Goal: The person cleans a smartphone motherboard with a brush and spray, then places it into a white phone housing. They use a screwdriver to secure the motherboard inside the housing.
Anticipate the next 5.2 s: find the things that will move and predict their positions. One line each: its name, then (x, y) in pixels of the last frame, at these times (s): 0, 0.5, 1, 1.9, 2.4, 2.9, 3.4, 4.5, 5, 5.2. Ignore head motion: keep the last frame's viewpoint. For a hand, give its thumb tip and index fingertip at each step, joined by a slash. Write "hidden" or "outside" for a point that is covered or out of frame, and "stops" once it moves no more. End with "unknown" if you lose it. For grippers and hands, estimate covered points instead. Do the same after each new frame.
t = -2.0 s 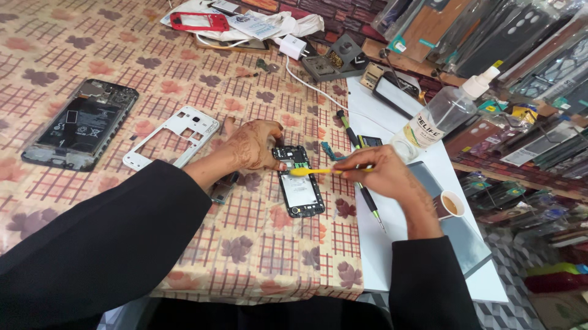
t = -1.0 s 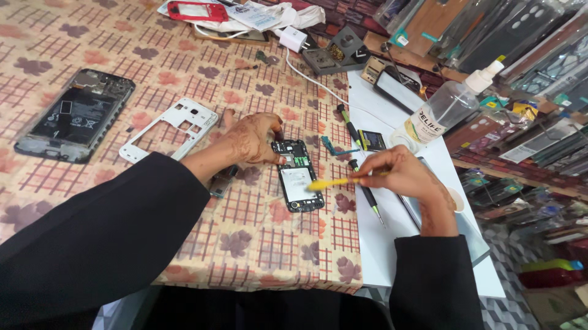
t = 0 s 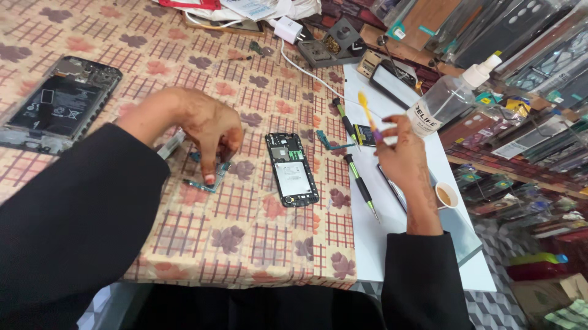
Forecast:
yellow and purple toothbrush: (373, 126) (364, 151) stops
black phone body with silver battery bay: (291, 170) (287, 170) (293, 191) (293, 191) (293, 191) (293, 191) (294, 192) (286, 174) stops
teal motherboard with metal shields: (206, 172) (213, 163) (297, 148) (305, 146) (293, 162) (291, 167) (291, 169) (284, 153) stops
narrow teal L-shaped circuit board: (328, 145) (328, 145) (328, 145) (328, 145) (328, 145) (328, 145) (325, 145) (311, 147) (308, 183) (304, 192)
left hand: (204, 181)/(214, 160) (222, 179)/(231, 155) (285, 150)/(289, 138) (288, 145)/(292, 131) (283, 154)/(284, 141) (284, 155)/(281, 142) (281, 155)/(274, 142) (281, 168)/(285, 145) (288, 143)/(284, 141) (292, 150)/(288, 144)
right hand: (380, 141)/(384, 120) (301, 184)/(300, 164) (315, 152)/(318, 137) (328, 147)/(327, 140) (305, 177)/(303, 157) (308, 171)/(303, 164) (332, 145)/(329, 137) (315, 157)/(314, 151) (310, 190)/(303, 182) (304, 197)/(298, 190)

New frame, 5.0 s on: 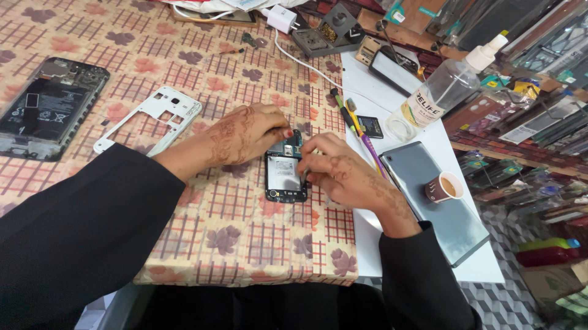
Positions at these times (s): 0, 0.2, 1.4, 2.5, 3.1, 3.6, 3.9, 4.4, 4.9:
narrow teal L-shaped circuit board: (301, 176) (299, 185) stops
white phone housing frame: (149, 123) (149, 123) (149, 123) (149, 123) (149, 123) (149, 123) (149, 123) (170, 126) (228, 103)
left hand: (287, 135)/(283, 133) (292, 142)/(287, 136) (279, 195)/(284, 161) (276, 202)/(274, 183) (275, 203)/(269, 179) (280, 198)/(270, 175) (281, 196)/(272, 170) (195, 126)/(170, 72) (256, 82)/(227, 64)
right hand: (312, 182)/(303, 174) (306, 190)/(299, 183) (306, 162)/(312, 151) (311, 170)/(309, 154) (308, 167)/(304, 156) (301, 168)/(302, 155) (299, 164)/(310, 152) (299, 155)/(308, 162) (310, 136)/(304, 131)

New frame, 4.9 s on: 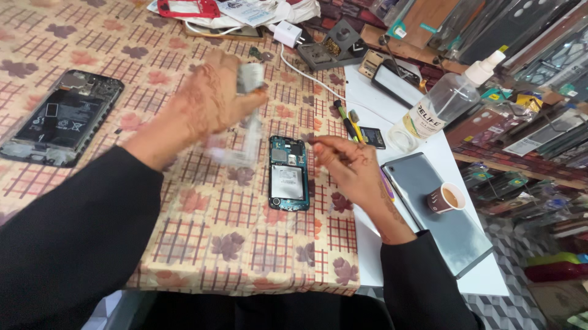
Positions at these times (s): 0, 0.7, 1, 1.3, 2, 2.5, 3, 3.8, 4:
black phone body with silver battery bay: (288, 173) (292, 175) (291, 177) (291, 179) (290, 175) (294, 164) stops
white phone housing frame: (237, 115) (293, 168) (292, 171) (292, 173) (291, 172) (294, 159) stops
left hand: (263, 94)/(236, 76) (285, 160)/(277, 131) (279, 169)/(279, 134) (277, 173)/(276, 140) (276, 174)/(281, 139) (285, 152)/(294, 119) (286, 140)/(298, 115) (278, 122)/(281, 113) (277, 124)/(277, 116)
right hand: (314, 146)/(309, 141) (304, 177)/(313, 141) (303, 180)/(310, 148) (302, 176)/(306, 129) (299, 167)/(305, 132) (304, 151)/(314, 114) (312, 139)/(309, 113) (304, 158)/(305, 130) (303, 157)/(308, 128)

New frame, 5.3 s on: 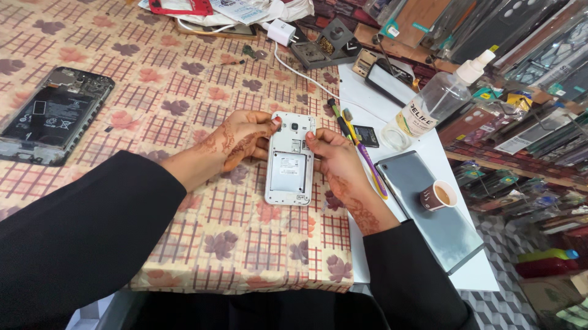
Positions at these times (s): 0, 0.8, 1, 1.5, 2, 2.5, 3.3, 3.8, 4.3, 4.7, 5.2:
black phone body with silver battery bay: (290, 161) (297, 169) (296, 169) (281, 123) (295, 105) (305, 110) (297, 130) (284, 138) (277, 143) (277, 146) (292, 157)
white phone housing frame: (290, 158) (298, 165) (297, 165) (280, 119) (296, 101) (307, 107) (297, 127) (285, 135) (278, 139) (278, 143) (294, 152)
left hand: (279, 125)/(285, 128) (293, 156)/(297, 149) (290, 157)/(295, 151) (271, 112)/(274, 105) (284, 146)/(283, 141) (284, 145)/(284, 130) (275, 132)/(280, 116) (265, 109)/(272, 104) (267, 93)/(271, 99) (277, 95)/(279, 100) (297, 137)/(297, 123)
right hand: (308, 134)/(306, 142) (322, 127)/(312, 133) (321, 127)/(311, 133) (297, 153)/(290, 149) (309, 137)/(302, 137) (319, 137)/(321, 131) (317, 134)/(316, 135) (307, 139)/(303, 138) (301, 142)/(297, 136) (300, 147)/(298, 124) (329, 121)/(316, 121)

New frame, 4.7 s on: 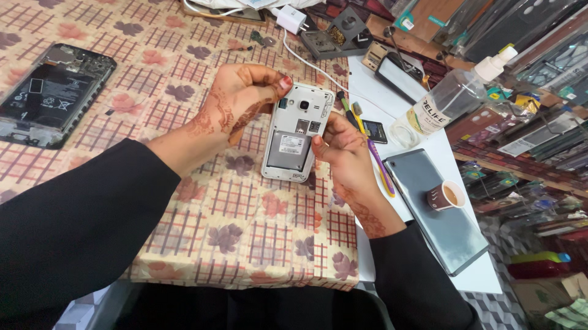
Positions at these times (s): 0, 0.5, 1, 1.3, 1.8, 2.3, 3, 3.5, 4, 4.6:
black phone body with silver battery bay: (295, 137) (311, 148) (321, 162) (323, 164) (307, 165) (298, 171) stops
white phone housing frame: (297, 133) (313, 144) (321, 158) (323, 160) (307, 161) (298, 168) stops
black and green screwdriver: hidden hidden hidden (367, 186) (374, 182) (365, 116) (322, 140) (329, 120) (328, 126) (306, 138)
left hand: (290, 84)/(291, 89) (308, 128)/(308, 114) (309, 145)/(312, 131) (309, 142)/(314, 130) (289, 133)/(285, 126) (231, 116)/(232, 103) (233, 123)/(237, 121) (244, 116)/(247, 116) (255, 145)/(257, 136) (253, 152)/(256, 142)
right hand: (309, 139)/(308, 115) (341, 114)/(328, 113) (339, 115)/(333, 122) (341, 117)/(332, 125) (351, 143)/(360, 149) (370, 108)/(401, 85) (316, 150)/(323, 104) (324, 129)/(362, 92) (317, 132)/(339, 119) (300, 148)/(320, 129)

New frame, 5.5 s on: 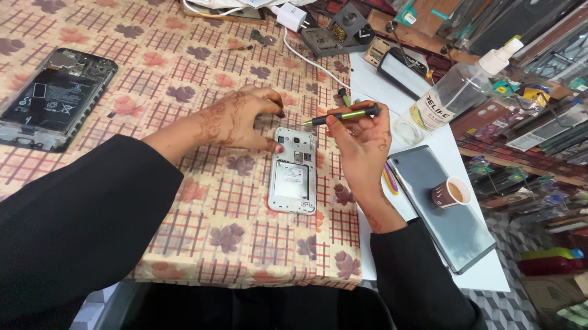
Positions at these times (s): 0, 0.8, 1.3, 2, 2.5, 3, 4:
black and green screwdriver: (340, 116) (326, 116) (316, 104) (309, 86) (306, 87) (299, 87) (302, 97)
left hand: (278, 152)/(277, 117) (274, 159)/(272, 125) (275, 158)/(274, 124) (274, 158)/(275, 124) (273, 158)/(274, 124) (273, 158)/(273, 123) (245, 126)/(251, 113)
right hand: (332, 120)/(354, 108) (317, 123)/(337, 106) (307, 111)/(327, 89) (294, 101)/(332, 52) (289, 104)/(327, 53) (288, 108)/(313, 55) (290, 112)/(323, 84)

